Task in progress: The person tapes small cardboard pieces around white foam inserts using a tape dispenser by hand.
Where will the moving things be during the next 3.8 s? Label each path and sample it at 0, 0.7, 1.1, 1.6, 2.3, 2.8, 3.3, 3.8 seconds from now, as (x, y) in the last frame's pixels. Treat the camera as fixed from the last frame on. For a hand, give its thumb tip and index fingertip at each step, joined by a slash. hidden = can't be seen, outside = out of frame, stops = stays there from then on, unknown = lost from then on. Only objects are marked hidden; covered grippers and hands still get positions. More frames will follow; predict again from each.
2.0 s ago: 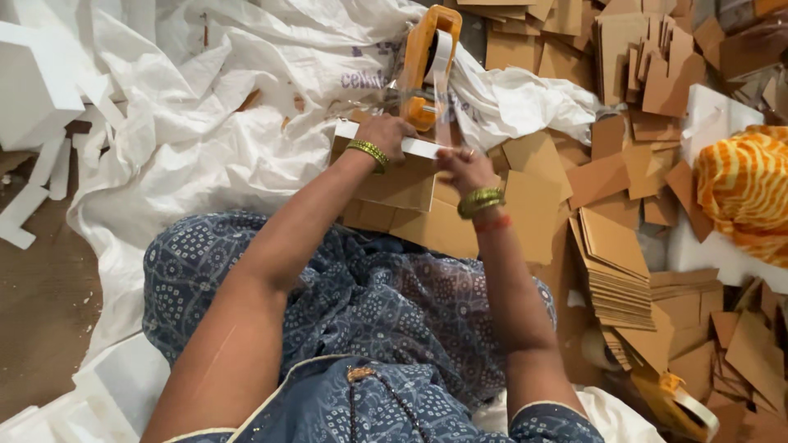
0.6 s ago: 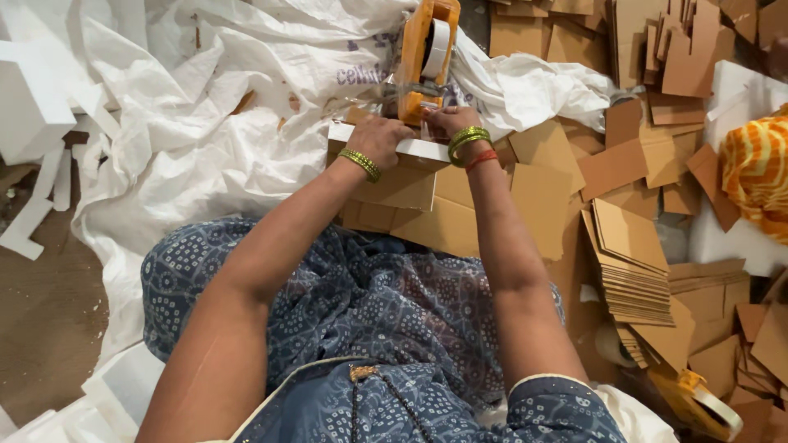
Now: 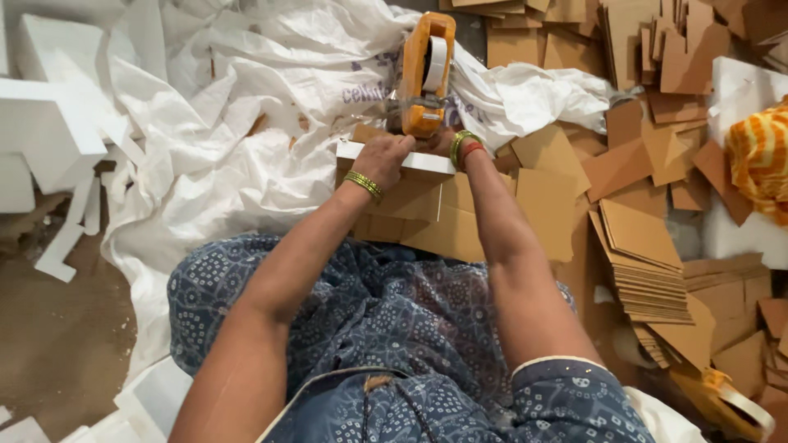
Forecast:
cardboard-wrapped white foam insert: (396, 175) (396, 180) (443, 198) (443, 190) (454, 187) (451, 195) (451, 192) (458, 190)
left hand: (399, 159)/(405, 152) (367, 174)/(363, 152) (415, 183)/(416, 159) (419, 180)/(418, 154) (419, 180)/(418, 160) (420, 188)/(414, 169) (420, 187)/(417, 165) (426, 189)/(423, 161)
right hand: (420, 157)/(425, 151) (429, 186)/(440, 172) (449, 110)/(451, 114) (444, 143)/(440, 145) (427, 181)/(423, 182) (425, 125)/(423, 134) (426, 133)/(430, 135) (439, 160)/(442, 152)

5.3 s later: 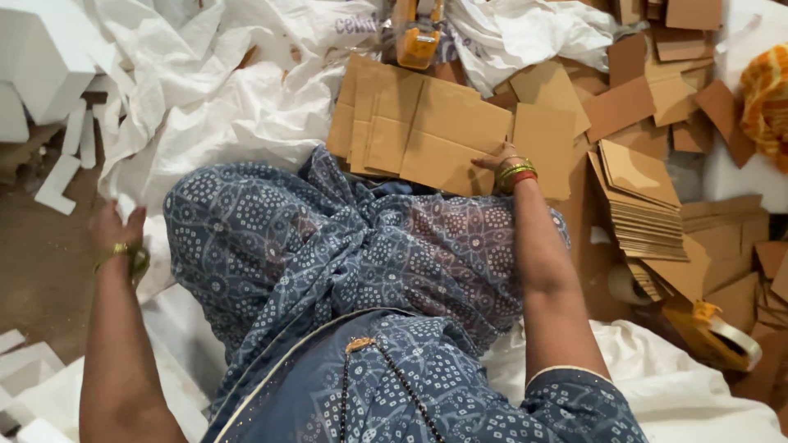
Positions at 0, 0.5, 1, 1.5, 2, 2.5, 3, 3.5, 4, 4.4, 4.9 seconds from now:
creased cardboard sheet: (441, 135) (420, 123) (408, 108) (425, 107) stops
bunch of white foam corner pieces: hidden hidden hidden outside outside outside outside (123, 338) (185, 287) stops
left hand: (148, 202)/(117, 196) (292, 106)/(290, 93) (382, 116)/(369, 85) (130, 305)/(59, 274) (176, 249)/(129, 212) unknown
right hand: (470, 156)/(501, 131) (447, 134)/(458, 115) (434, 137)/(446, 123) (478, 113)/(489, 89) (451, 121)/(452, 102) (440, 121)/(441, 106) (453, 161)/(461, 146) (431, 169)/(429, 153) (442, 132)/(421, 120) (499, 111)/(490, 102) (512, 122)/(502, 114)

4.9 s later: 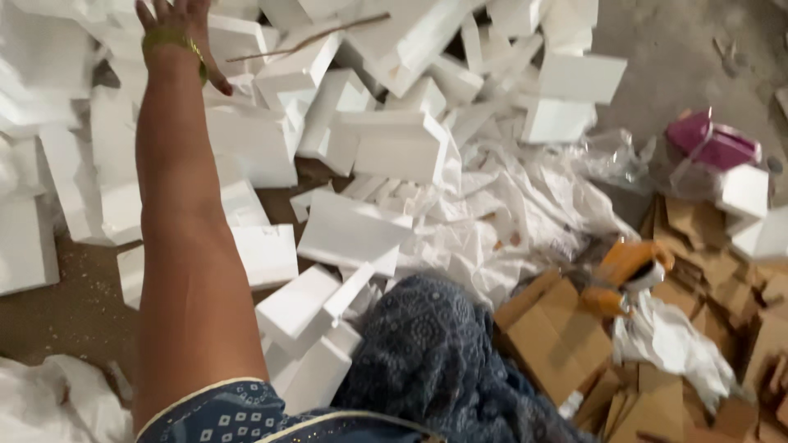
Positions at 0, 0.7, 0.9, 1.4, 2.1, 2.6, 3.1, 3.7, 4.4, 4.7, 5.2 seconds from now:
white L-shaped foam insert: hidden (323, 181) (403, 251) (666, 364) (683, 430) (557, 374) (554, 357) (555, 352) (552, 343) hidden hidden
small flat cardboard piece: (649, 412) (649, 412) (649, 412) (649, 412) (649, 412) (649, 412) (649, 412) outside outside (586, 368) (568, 358)
creased cardboard sheet: (558, 337) (558, 337) (558, 337) (558, 337) (558, 337) (593, 342) (595, 329) (608, 336) (597, 322) (572, 311) (595, 325)
left hand: (211, 78)/(194, 22) (312, 199)/(311, 164) (408, 276)/(397, 240) (621, 399)/(616, 398) (520, 336)/(580, 305) (556, 298)/(569, 297) (550, 346)/(560, 326) (539, 322)/(561, 312) (535, 314)/(552, 303) (521, 297)/(527, 292) (536, 313)/(563, 312)
right hand: (624, 412)/(614, 395) (630, 428)/(619, 406) (625, 423)/(626, 403) (694, 436)/(768, 410) outside (583, 395)/(603, 376) (565, 366)/(612, 342) (596, 439)/outside outside (550, 380)/(557, 363) (533, 371)/(531, 349)

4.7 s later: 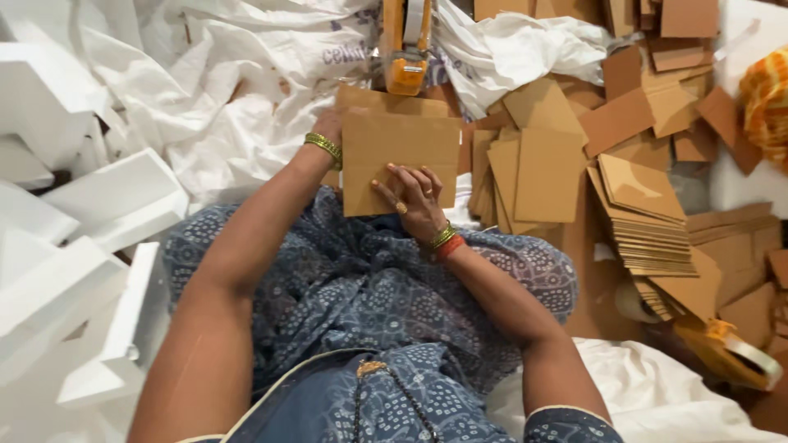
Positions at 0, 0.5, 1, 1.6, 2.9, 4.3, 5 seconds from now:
white L-shaped foam insert: hidden hidden hidden (402, 132) (378, 122) (374, 122) (372, 132)
small flat cardboard piece: (399, 164) (399, 160) (399, 165) (385, 167) (361, 154) (348, 150) (357, 164)
creased cardboard sheet: (394, 105) (398, 106) (399, 110) (391, 105) (385, 98) (376, 95) (379, 101)
left hand: (360, 130)/(362, 120) (366, 138)/(386, 114) (376, 98)/(373, 116) (367, 122)/(372, 118) (387, 134)/(403, 112) (383, 133)/(391, 118) (379, 136)/(391, 121)
right hand: (395, 195)/(379, 181) (392, 195)/(371, 180) (387, 193)/(369, 178) (400, 171)/(397, 159) (407, 144)/(424, 127) (412, 153)/(412, 159) (437, 97)/(436, 96)

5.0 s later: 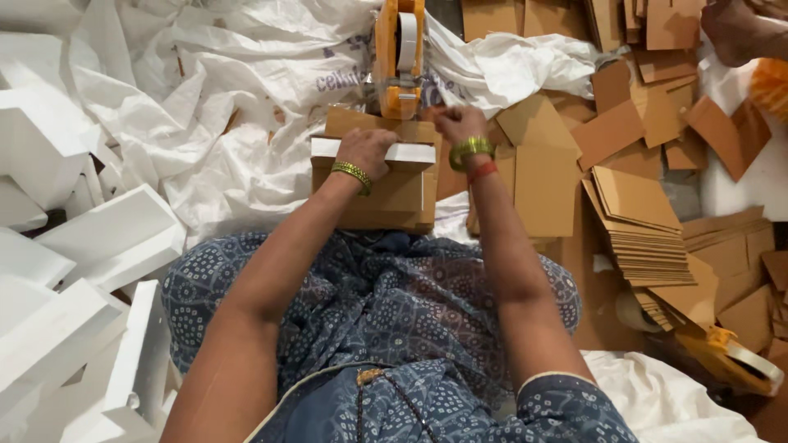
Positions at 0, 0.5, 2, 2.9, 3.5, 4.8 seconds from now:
white L-shaped foam insert: (376, 155) (376, 152) (412, 149) (449, 151) stops
small flat cardboard piece: (372, 187) (374, 183) (398, 185) (431, 180) (439, 182) (434, 186)
creased cardboard sheet: (384, 127) (374, 121) (411, 127) hidden hidden hidden
left hand: (383, 159)/(393, 144) (384, 154)/(395, 144) (376, 156)/(375, 130) (418, 157)/(416, 135) (410, 165)/(416, 137) (413, 168)/(407, 143)
right hand: (436, 121)/(435, 120) (406, 101)/(410, 112) (433, 131)/(442, 109) (421, 165)/(420, 165) (417, 169)/(413, 169) (409, 105)/(414, 114)

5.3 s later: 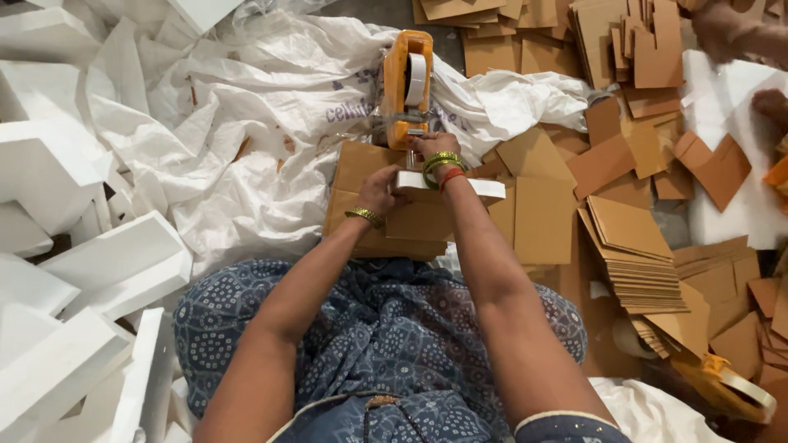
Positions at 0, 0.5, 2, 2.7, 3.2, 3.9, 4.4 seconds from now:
white L-shaped foam insert: (449, 187) (453, 187) (370, 180) (365, 180) (370, 178) stops
small flat cardboard piece: (433, 218) (437, 216) (378, 211) stops
left hand: (411, 199)/(403, 173) (415, 198)/(408, 164) (397, 183)/(406, 168) (386, 181)/(391, 178) (385, 182)/(391, 168) (391, 176)/(390, 171) (397, 177)/(395, 172)
right hand: (410, 138)/(416, 142) (408, 161)/(416, 159) (437, 133)/(438, 133) (424, 176)/(421, 181) (410, 196)/(406, 195) (410, 135)/(408, 142) (405, 139)/(408, 144)

